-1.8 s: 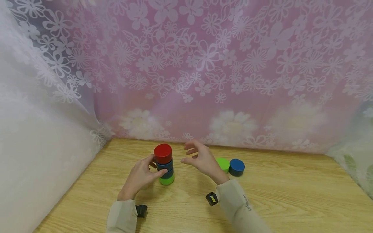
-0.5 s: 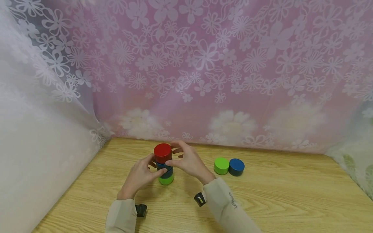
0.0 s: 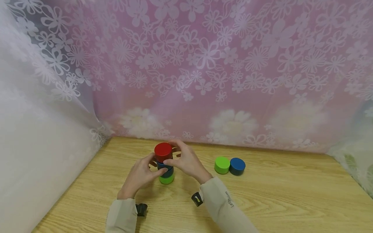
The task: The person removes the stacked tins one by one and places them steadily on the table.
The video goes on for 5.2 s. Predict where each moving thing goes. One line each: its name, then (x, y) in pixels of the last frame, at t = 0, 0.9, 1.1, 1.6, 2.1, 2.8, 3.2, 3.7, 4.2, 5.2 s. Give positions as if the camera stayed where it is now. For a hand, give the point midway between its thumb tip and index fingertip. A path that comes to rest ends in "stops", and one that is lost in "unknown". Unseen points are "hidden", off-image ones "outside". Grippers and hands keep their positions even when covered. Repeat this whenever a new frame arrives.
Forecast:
red round tin: (163, 152) (171, 150) (176, 149) (184, 151) (192, 151) (204, 152) (210, 151) (216, 152) (224, 152) (236, 154)
right hand: (169, 150) (175, 149) (180, 148) (188, 150) (197, 150) (208, 151) (214, 151) (220, 150) (227, 151) (240, 153)

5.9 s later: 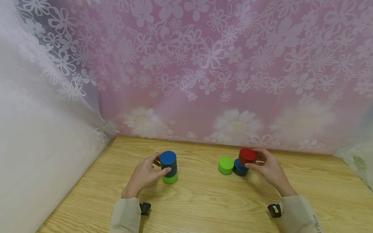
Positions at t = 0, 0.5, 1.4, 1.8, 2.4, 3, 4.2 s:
red round tin: (248, 157) (252, 159) (258, 161) (259, 162) (258, 166) (257, 170) (258, 170)
right hand: (251, 156) (256, 159) (262, 161) (263, 162) (263, 167) (262, 169) (250, 147)

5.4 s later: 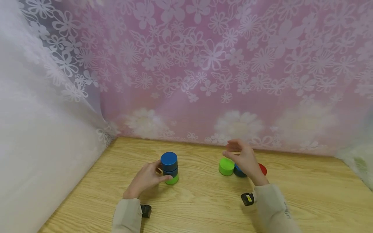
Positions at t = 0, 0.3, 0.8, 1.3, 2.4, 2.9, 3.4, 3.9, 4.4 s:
right hand: (228, 147) (220, 147) (211, 148) (202, 150) (189, 154) (182, 156) (176, 157) stops

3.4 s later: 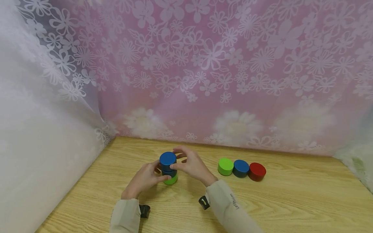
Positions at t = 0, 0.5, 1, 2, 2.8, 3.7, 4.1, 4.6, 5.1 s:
blue round tin: (168, 161) (168, 161) (170, 159) (186, 158) (195, 157) (208, 156) (212, 157) (220, 156) (224, 156)
right hand: (175, 157) (172, 157) (173, 157) (188, 155) (198, 155) (210, 154) (216, 154) (223, 153) (227, 154)

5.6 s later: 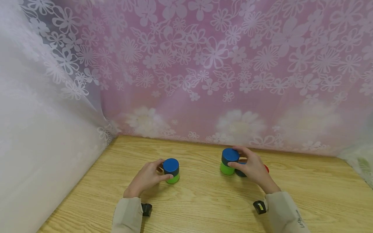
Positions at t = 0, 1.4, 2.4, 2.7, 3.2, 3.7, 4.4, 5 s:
blue round tin: (230, 157) (246, 159) (256, 160) (258, 161) (261, 162) (265, 164) (272, 166) (275, 167)
right hand: (233, 155) (249, 156) (259, 158) (261, 159) (264, 160) (268, 162) (275, 163) (279, 165)

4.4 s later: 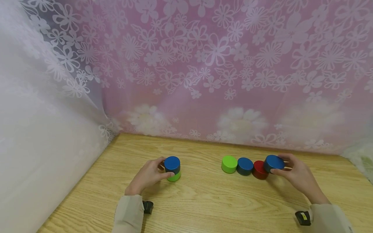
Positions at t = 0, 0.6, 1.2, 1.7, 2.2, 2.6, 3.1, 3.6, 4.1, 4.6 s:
blue round tin: (274, 164) (277, 165) (281, 168) (279, 172) stops
right hand: (277, 162) (281, 163) (285, 164) (282, 168) (281, 170) (283, 164) (283, 159) (272, 156) (263, 154) (254, 154)

